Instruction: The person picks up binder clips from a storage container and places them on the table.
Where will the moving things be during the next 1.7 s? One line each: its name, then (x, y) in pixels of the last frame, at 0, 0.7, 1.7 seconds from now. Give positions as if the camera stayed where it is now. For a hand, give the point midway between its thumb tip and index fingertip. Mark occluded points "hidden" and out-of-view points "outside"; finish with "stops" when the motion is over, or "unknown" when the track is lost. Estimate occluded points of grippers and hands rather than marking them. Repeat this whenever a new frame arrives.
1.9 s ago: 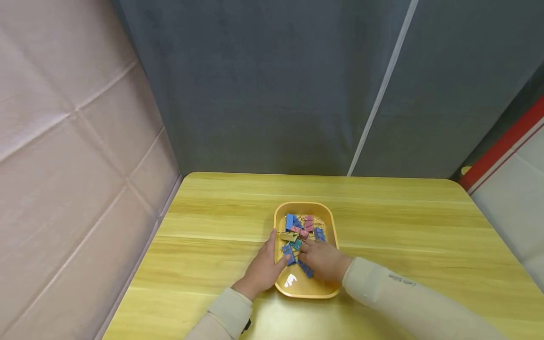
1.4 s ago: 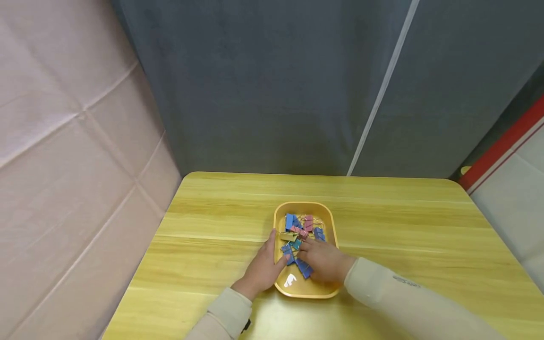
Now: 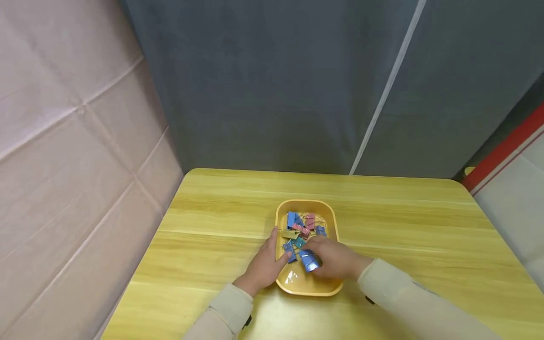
large blue binder clip: (309, 261) (308, 259) (315, 246)
right hand: (308, 262) (307, 261) (313, 249)

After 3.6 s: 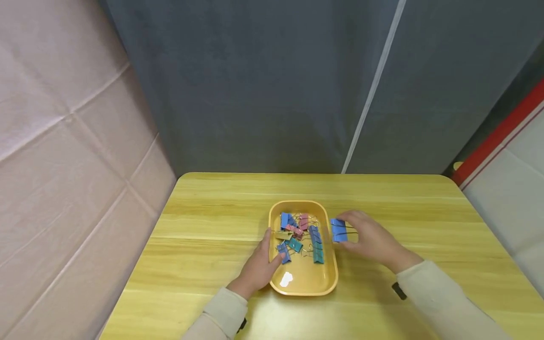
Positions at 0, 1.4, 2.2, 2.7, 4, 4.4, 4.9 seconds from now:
large blue binder clip: (339, 230) (352, 251) (346, 261) (344, 266) stops
right hand: (340, 233) (354, 253) (346, 264) (344, 266) (342, 270) stops

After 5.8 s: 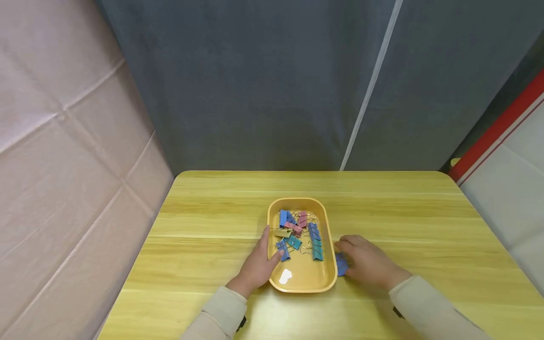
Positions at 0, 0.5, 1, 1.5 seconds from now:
right hand: (341, 259) (347, 243) (342, 235) (325, 235)

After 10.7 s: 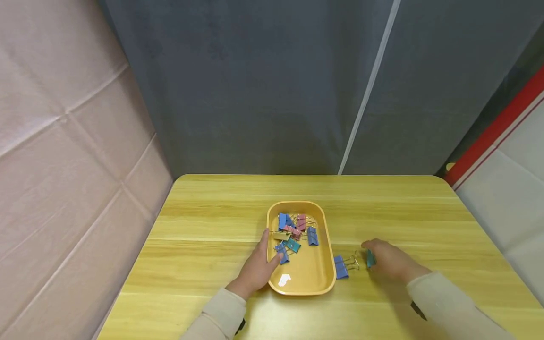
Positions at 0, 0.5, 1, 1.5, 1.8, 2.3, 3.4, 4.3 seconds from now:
large teal binder clip: (371, 259) (370, 266) (371, 270) (373, 271) stops
right hand: (369, 261) (369, 267) (368, 271) (370, 271) (373, 270) (373, 270) (367, 260) (347, 238)

